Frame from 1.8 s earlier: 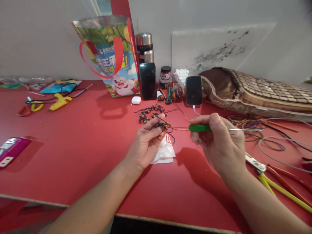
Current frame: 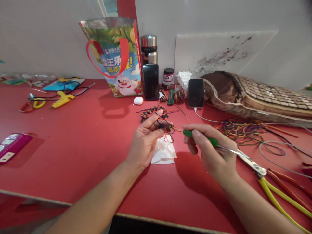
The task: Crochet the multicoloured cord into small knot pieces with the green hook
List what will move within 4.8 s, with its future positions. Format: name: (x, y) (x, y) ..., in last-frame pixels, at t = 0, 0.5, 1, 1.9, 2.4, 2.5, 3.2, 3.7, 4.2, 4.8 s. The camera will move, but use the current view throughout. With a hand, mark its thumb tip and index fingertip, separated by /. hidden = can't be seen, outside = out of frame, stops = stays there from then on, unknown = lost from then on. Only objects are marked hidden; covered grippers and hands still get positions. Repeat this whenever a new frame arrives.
green-handled crochet hook: (201, 137) (193, 137) (194, 141) (201, 133) (195, 138) (195, 139) (192, 141) (195, 137) (200, 137) (198, 131)
multicoloured cord knot piece: (167, 127) (175, 134) (175, 136) (181, 135) (176, 142) (175, 143) (174, 136) (174, 137) (174, 133) (172, 134)
left hand: (168, 129)/(164, 111) (175, 136)/(167, 111) (180, 137)/(166, 111) (169, 127)/(172, 128) (175, 142)/(181, 146) (174, 137)/(179, 141) (180, 133)/(174, 130) (180, 139)/(174, 125) (183, 136)/(177, 126) (179, 135)/(175, 125)
right hand: (193, 132)/(183, 129) (186, 135)/(178, 121) (179, 136)/(177, 132) (184, 132)/(189, 128) (179, 140)/(184, 133) (177, 141)/(182, 135) (179, 136)/(180, 134) (179, 135)/(178, 132) (182, 131)/(184, 130) (194, 121)/(182, 126)

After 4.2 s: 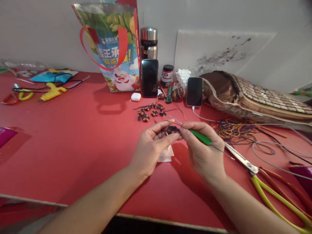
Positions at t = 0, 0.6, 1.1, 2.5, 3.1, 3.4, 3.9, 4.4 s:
green-handled crochet hook: (199, 136) (198, 129) (205, 132) (205, 134) (205, 135) (205, 136) (203, 129) (199, 131)
multicoloured cord knot piece: (173, 131) (170, 132) (170, 134) (167, 131) (166, 130) (166, 129) (169, 130) (171, 135)
left hand: (182, 134)/(176, 123) (177, 133)/(173, 122) (178, 136)/(174, 121) (175, 132)/(169, 118) (176, 130)/(168, 119) (177, 131)/(169, 124) (179, 131)/(174, 126) (182, 137)/(174, 120)
right hand: (180, 129)/(183, 128) (194, 119)/(181, 123) (193, 123)/(188, 132) (194, 124)/(187, 130) (192, 126)/(184, 131) (192, 127)/(183, 132) (195, 118)/(187, 123) (192, 120)/(182, 126)

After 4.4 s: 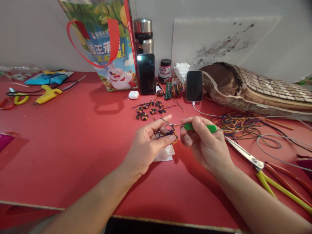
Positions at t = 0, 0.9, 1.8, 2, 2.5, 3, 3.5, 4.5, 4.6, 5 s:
green-handled crochet hook: (200, 128) (199, 141) (207, 133) (206, 136) (204, 130) (205, 130) (210, 132) (209, 133) (209, 133) (209, 135)
multicoloured cord knot piece: (170, 134) (167, 134) (182, 138) (174, 131) (172, 131) (170, 131) (167, 130) stops
left hand: (182, 136)/(173, 118) (186, 144)/(177, 120) (184, 132)/(181, 121) (187, 135)/(177, 118) (179, 133)/(174, 119) (179, 131)/(171, 120) (174, 130)/(172, 124) (171, 130)/(169, 124) (171, 130)/(170, 123) (169, 130)/(171, 123)
right hand: (192, 117)/(182, 123) (174, 140)/(172, 135) (183, 132)/(185, 127) (180, 132)/(179, 126) (192, 124)/(186, 124) (191, 126)/(188, 127) (194, 128)/(191, 130) (190, 129)/(190, 129) (190, 128)/(189, 129) (188, 130)/(185, 131)

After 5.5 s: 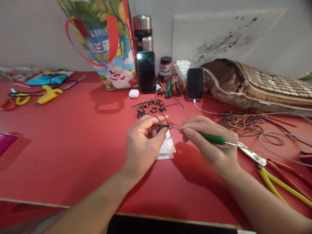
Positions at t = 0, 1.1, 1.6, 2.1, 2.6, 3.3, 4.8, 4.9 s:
green-handled crochet hook: (208, 137) (195, 144) (191, 138) (193, 139) (181, 144) (194, 146) (196, 135) (198, 131)
multicoloured cord knot piece: (164, 127) (165, 126) (165, 127) (164, 128) (165, 129) (165, 127) (172, 137) (173, 134)
left hand: (169, 127)/(169, 121) (174, 126)/(165, 120) (175, 127)/(168, 114) (172, 126)/(165, 116) (173, 128)/(166, 123) (169, 126)/(171, 121) (185, 137)/(177, 130) (183, 134)/(175, 128)
right hand: (185, 131)/(177, 134) (175, 136)/(164, 132) (177, 133)/(169, 131) (179, 134)/(170, 128) (170, 138)/(163, 122) (179, 140)/(171, 131) (191, 129)/(179, 130) (192, 126)/(180, 126)

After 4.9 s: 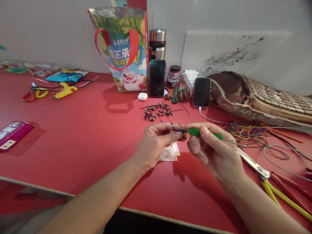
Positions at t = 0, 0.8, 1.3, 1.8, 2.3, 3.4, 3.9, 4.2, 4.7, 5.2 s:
green-handled crochet hook: (205, 134) (195, 133) (198, 131) (196, 132) (197, 133) (202, 131) (206, 133) (207, 134) (203, 137) (209, 140)
multicoloured cord knot piece: (181, 135) (176, 132) (178, 129) (174, 129) (176, 133) (181, 132) (188, 135) (182, 132) (177, 133) (179, 132)
left hand: (190, 135)/(182, 130) (187, 132)/(180, 121) (182, 127)/(177, 118) (184, 134)/(180, 113) (186, 133)/(181, 117) (190, 132)/(178, 127) (196, 139)/(188, 133) (195, 138)/(191, 121) (191, 133)/(180, 119) (190, 133)/(182, 119)
right hand: (199, 128)/(188, 128) (191, 127)/(182, 128) (196, 123)/(187, 127) (192, 125)/(184, 127) (194, 126)/(183, 129) (199, 124)/(188, 125) (206, 126)/(193, 127) (203, 128)/(191, 129) (204, 128)/(187, 129) (203, 138)/(192, 130)

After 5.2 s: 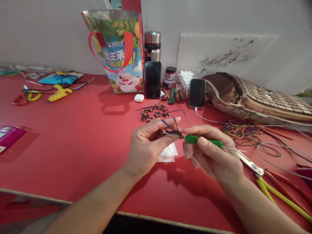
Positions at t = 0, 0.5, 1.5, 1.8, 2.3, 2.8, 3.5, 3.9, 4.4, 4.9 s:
green-handled crochet hook: (204, 141) (205, 142) (206, 139) (208, 138) (208, 134) (209, 134) (211, 135) (214, 137) (215, 138) (214, 135)
multicoloured cord knot piece: (175, 134) (171, 131) (168, 128) (168, 129) (173, 131) (171, 130) stops
left hand: (186, 135)/(178, 121) (179, 129)/(172, 118) (178, 128)/(170, 116) (178, 129)/(170, 118) (183, 133)/(174, 120) (178, 130)/(171, 118) (177, 129)/(170, 118) (172, 129)/(174, 123) (171, 132)/(181, 125) (172, 131)/(176, 124)
right hand: (198, 139)/(188, 132) (198, 141)/(191, 136) (200, 136)/(193, 133) (202, 136)/(196, 132) (203, 129)/(196, 126) (202, 129)/(195, 126) (200, 130)/(199, 128) (202, 130)/(198, 129) (199, 131)/(197, 131) (199, 129)/(199, 128)

